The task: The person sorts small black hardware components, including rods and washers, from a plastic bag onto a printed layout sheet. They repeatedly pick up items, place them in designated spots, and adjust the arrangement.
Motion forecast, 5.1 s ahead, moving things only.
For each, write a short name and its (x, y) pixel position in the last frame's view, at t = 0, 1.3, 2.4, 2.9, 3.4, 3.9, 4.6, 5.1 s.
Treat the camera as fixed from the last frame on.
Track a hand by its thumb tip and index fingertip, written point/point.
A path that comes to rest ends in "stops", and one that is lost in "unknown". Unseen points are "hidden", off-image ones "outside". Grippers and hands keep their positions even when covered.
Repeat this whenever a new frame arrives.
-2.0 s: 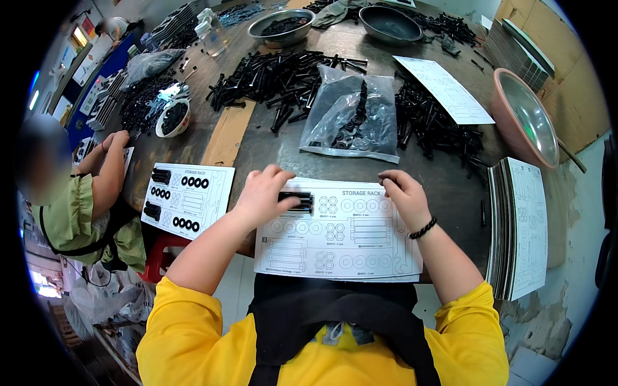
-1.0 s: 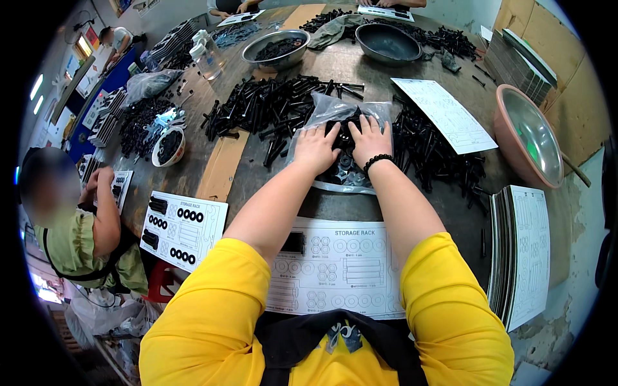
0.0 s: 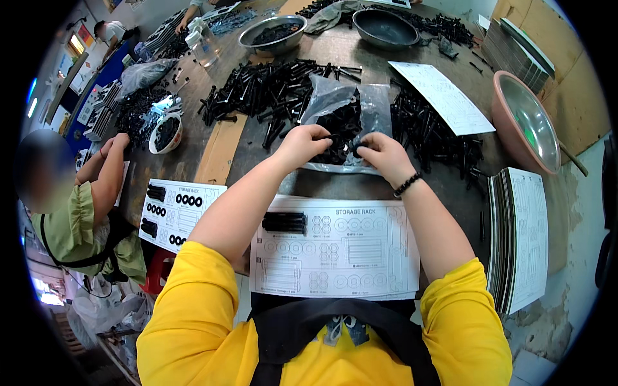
black washer: hidden (364, 229) (342, 226) stops
black washer: hidden (376, 222) (355, 225) stops
black washer: hidden hidden hidden hidden hidden hidden (345, 183) (352, 276)
black washer: hidden hidden hidden hidden hidden (366, 152) (385, 264) (369, 274)
left hand: (329, 146)/(329, 142) (347, 233)/(362, 227) (325, 221)/(338, 213) (328, 145)/(333, 140) (322, 143)/(323, 137) (328, 126)/(327, 123) (342, 185)/(336, 180) (345, 276)/(345, 262)
right hand: (358, 153)/(359, 148) (387, 229)/(380, 223) (368, 221)/(362, 216) (341, 159)/(347, 157) (346, 148)/(346, 150) (371, 154)/(369, 152) (388, 263)/(386, 260) (379, 275)/(380, 268)

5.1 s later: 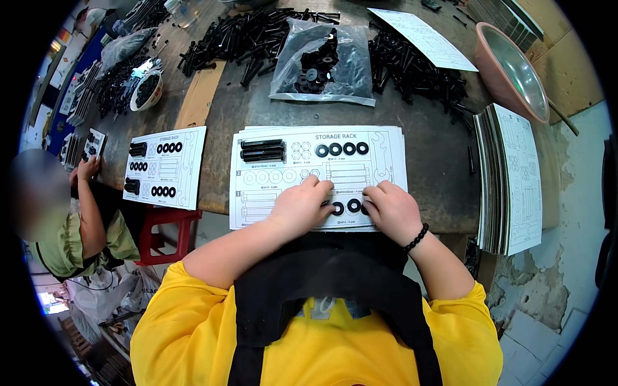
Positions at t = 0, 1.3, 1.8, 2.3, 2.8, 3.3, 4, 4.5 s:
black washer: (337, 208) (326, 210) stops
black washer: (354, 206) (339, 209) stops
bunch of black bolts: hidden hidden hidden hidden hidden (399, 62) (268, 202) (255, 205)
bunch of black bolts: hidden hidden hidden hidden (430, 112) (427, 123) (301, 177) (260, 210)
left hand: (329, 209)/(329, 193) (331, 231)/(342, 213) (316, 192)/(324, 169) (379, 104)/(381, 93) (398, 73)/(411, 69) (393, 72)/(394, 65) (255, 214)/(255, 203) (258, 219)/(260, 196)
right hand: (365, 206)/(366, 198) (377, 216)/(370, 211) (393, 169)/(386, 161) (399, 97)/(413, 100) (425, 122)/(424, 130) (422, 130)/(426, 125) (312, 185)/(308, 175) (274, 225)/(274, 213)

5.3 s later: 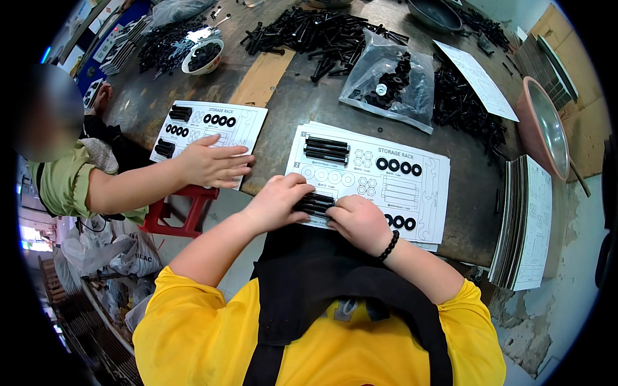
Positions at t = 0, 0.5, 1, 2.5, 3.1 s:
black washer: hidden hidden hidden (379, 116) (351, 177)
left hand: (303, 218)/(313, 192) (291, 195)/(300, 191) (294, 190)/(290, 189) (317, 149)/(310, 145) (314, 177)/(308, 167)
right hand: (334, 220)/(331, 212) (335, 227)/(337, 226) (333, 225)/(336, 224) (386, 114)/(384, 114) (350, 179)/(356, 179)

